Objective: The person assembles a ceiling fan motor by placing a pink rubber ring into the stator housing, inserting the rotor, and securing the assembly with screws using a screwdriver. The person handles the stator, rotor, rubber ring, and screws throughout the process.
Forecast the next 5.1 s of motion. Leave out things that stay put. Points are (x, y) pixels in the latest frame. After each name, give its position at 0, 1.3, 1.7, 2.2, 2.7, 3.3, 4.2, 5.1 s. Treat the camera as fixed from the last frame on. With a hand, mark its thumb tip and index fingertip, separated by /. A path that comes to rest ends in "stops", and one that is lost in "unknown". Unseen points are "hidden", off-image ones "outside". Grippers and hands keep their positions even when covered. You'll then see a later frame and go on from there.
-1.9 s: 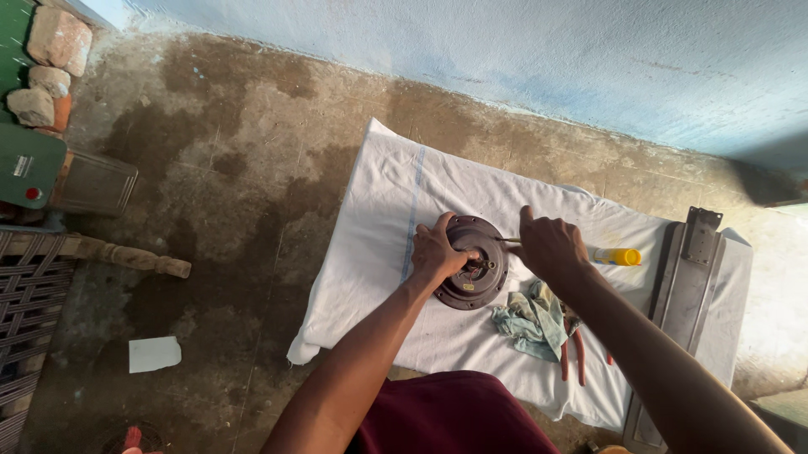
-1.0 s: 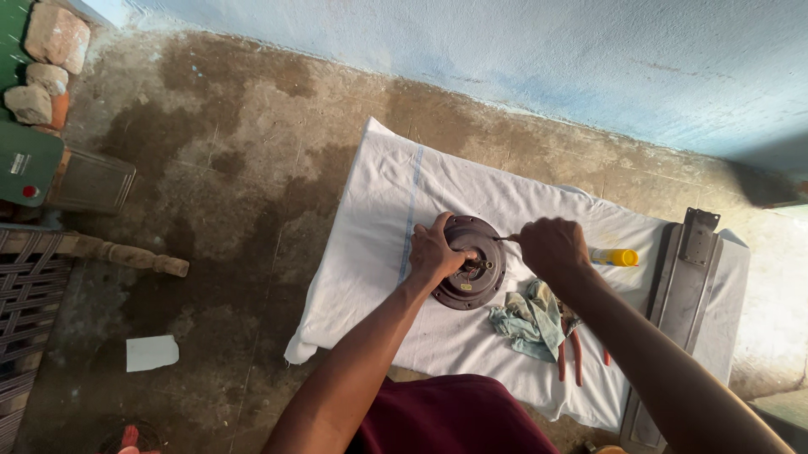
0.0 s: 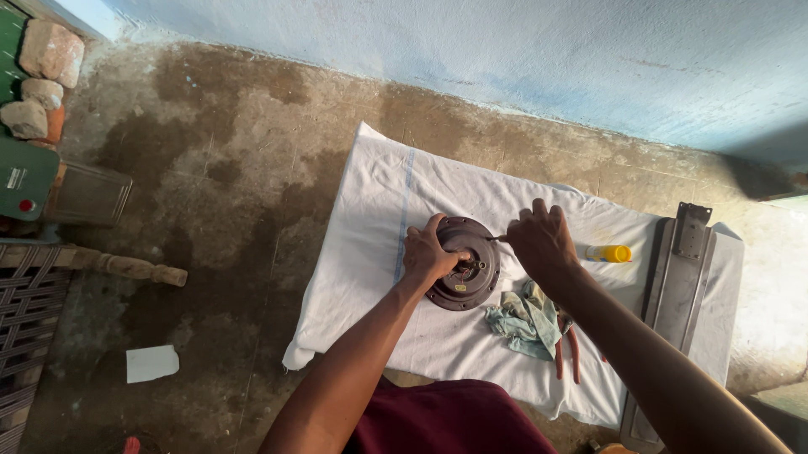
right hand: (517, 237)/(523, 237) (509, 233)/(529, 240) (508, 249)/(522, 254) (513, 236)/(513, 235) (520, 239)/(531, 257) (521, 244)/(520, 239) (514, 243)/(515, 240) (516, 248)/(502, 238)

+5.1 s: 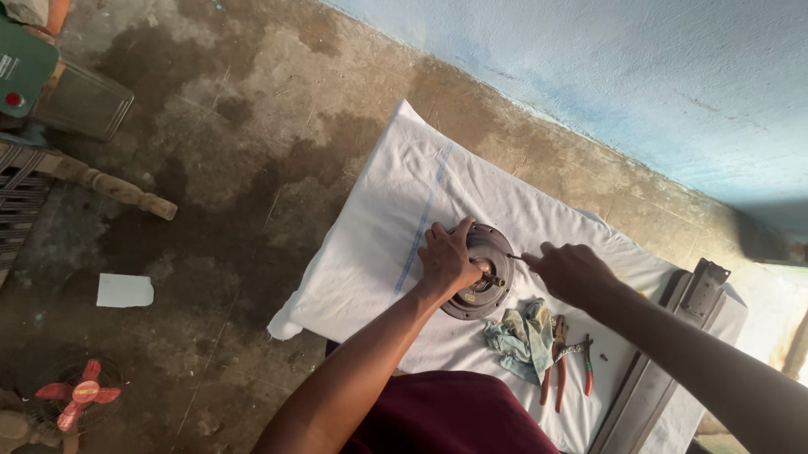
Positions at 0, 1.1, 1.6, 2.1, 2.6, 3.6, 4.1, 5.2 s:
round dark brown fan motor housing: (476, 271) (468, 271) (466, 277) (445, 272) (454, 262) (470, 264) (473, 265) (477, 263)
green-handled screwdriver: (524, 259) (514, 260) (519, 269) (538, 315) (549, 313) (556, 320) stops
small metal screw: hidden hidden hidden (553, 250) (553, 250) (553, 250) (553, 250) (573, 254)
left hand: (484, 266)/(469, 217) (474, 268)/(466, 219) (478, 269)/(459, 225) (446, 265)/(414, 229) (448, 266)/(404, 242) (450, 260)/(429, 236) (468, 264)/(446, 240) (467, 258)/(439, 235)
right hand: (538, 268)/(525, 254) (524, 263)/(519, 263) (518, 269)/(516, 264) (524, 325)/(531, 310) (532, 309)/(532, 302) (510, 292)/(504, 288) (511, 275)/(495, 278) (595, 259)/(592, 253)

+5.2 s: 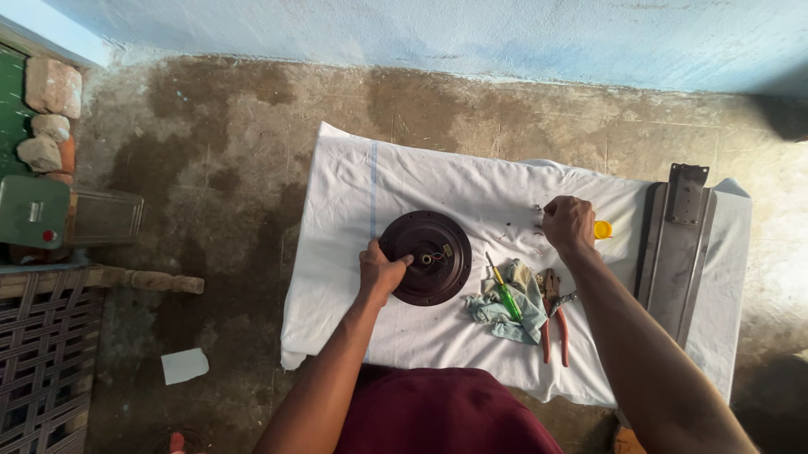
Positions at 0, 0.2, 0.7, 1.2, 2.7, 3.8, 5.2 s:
green-handled screwdriver: (504, 291) (504, 291) (504, 291) (504, 291) (505, 273) (470, 243) (464, 248)
small metal screw: (543, 212) (520, 214) (473, 234) (475, 232) hidden hidden hidden
left hand: (411, 256)/(384, 243) (415, 257)/(387, 237) (420, 255)/(387, 235) (422, 255)/(388, 234) (428, 242)/(382, 236) stops
right hand: (550, 213)/(546, 208) (523, 218)/(520, 212) (473, 238)/(468, 231) (471, 235)/(463, 232) (505, 279)/(510, 269) (487, 239)/(473, 238) (473, 249)/(491, 250)

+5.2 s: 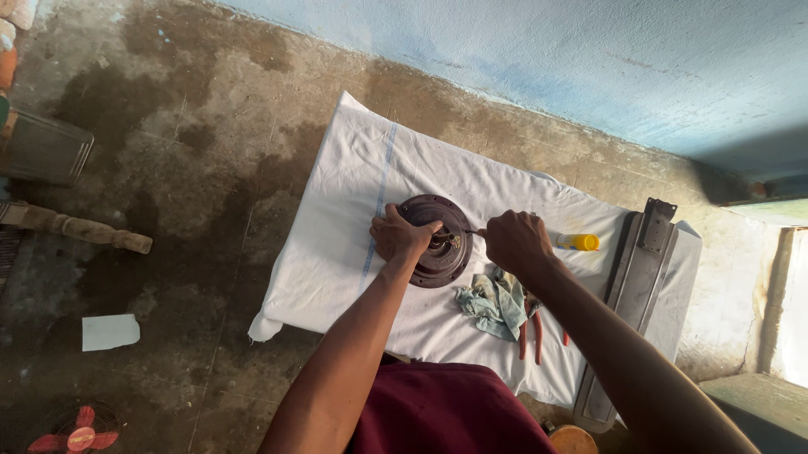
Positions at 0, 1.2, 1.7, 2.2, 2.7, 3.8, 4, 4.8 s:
right hand: (486, 235)/(502, 239) (489, 229)/(501, 227) (493, 231)/(494, 220) (504, 230)/(500, 219) (501, 233)/(497, 219) (489, 235)/(495, 215) (479, 232)/(503, 230) (490, 242)/(494, 214)

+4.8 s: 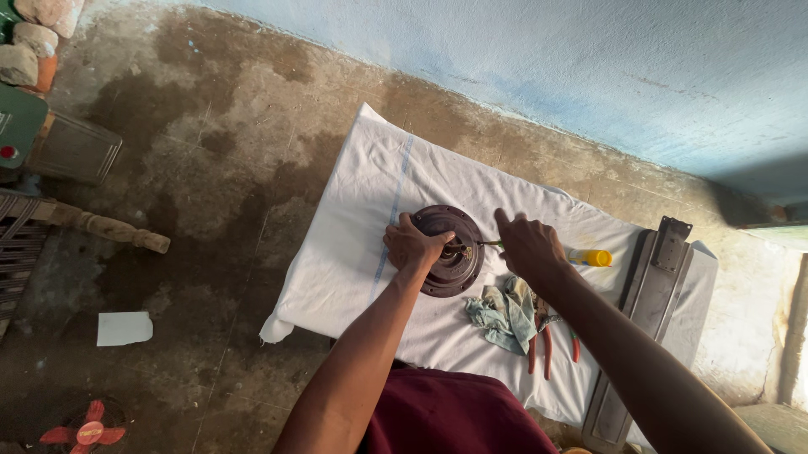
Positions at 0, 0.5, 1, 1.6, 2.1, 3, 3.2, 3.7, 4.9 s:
right hand: (501, 253)/(506, 225) (492, 248)/(511, 232) (492, 244)/(510, 241) (498, 246)/(515, 247) (500, 247)/(519, 261) (500, 251)/(514, 251) (495, 255)/(506, 247) stops

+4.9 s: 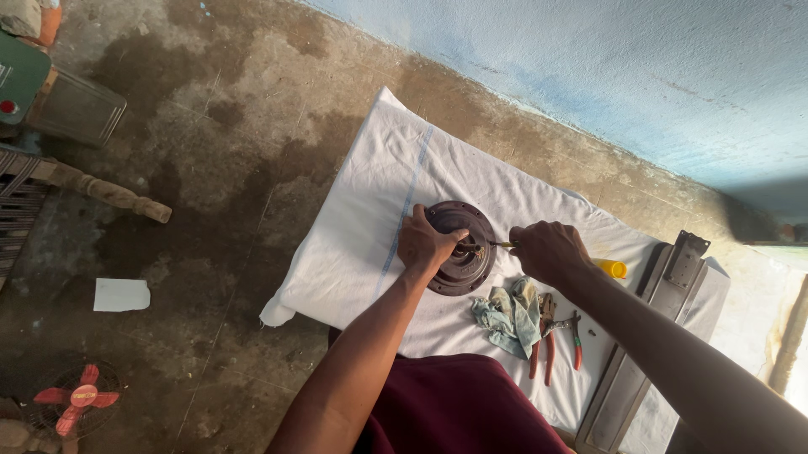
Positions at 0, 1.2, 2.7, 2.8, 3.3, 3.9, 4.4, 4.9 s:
green-handled screwdriver: (513, 245) (511, 250) (512, 262) (514, 276) (524, 309) (509, 306) (503, 314) (504, 325)
left hand: (467, 233)/(424, 214) (465, 231)/(425, 213) (460, 235)/(420, 222) (457, 237)/(417, 224) (443, 239)/(399, 241) (427, 255)/(407, 264) (433, 254)/(411, 244) (434, 252)/(414, 241)
right hand: (518, 247)/(520, 246) (511, 256)/(510, 246) (511, 263)/(509, 257) (515, 275)/(516, 270) (522, 314)/(522, 314) (507, 316)/(510, 308) (501, 324)/(508, 314) (534, 310)/(536, 302)

